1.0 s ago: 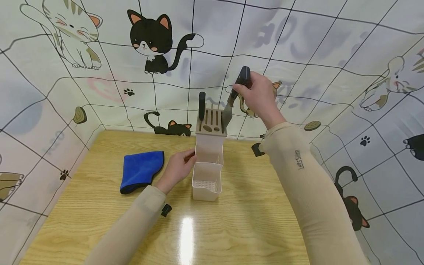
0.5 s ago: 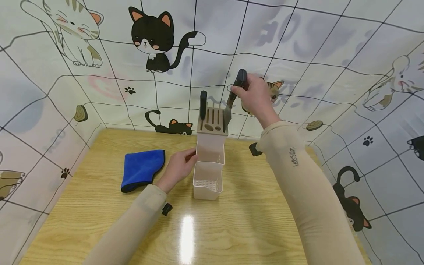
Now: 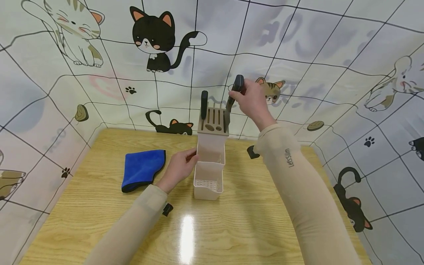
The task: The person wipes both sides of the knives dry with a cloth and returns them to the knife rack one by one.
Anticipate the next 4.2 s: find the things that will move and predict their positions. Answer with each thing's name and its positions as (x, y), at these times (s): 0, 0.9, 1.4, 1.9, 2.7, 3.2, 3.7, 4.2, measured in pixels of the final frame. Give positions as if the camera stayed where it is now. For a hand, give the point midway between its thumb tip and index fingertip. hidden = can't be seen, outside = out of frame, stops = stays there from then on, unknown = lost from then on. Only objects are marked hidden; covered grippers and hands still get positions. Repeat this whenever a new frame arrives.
black-handled kitchen knife: (235, 91) (233, 96) (233, 98) stops
right hand: (235, 93) (233, 99) (232, 102) (232, 103) stops

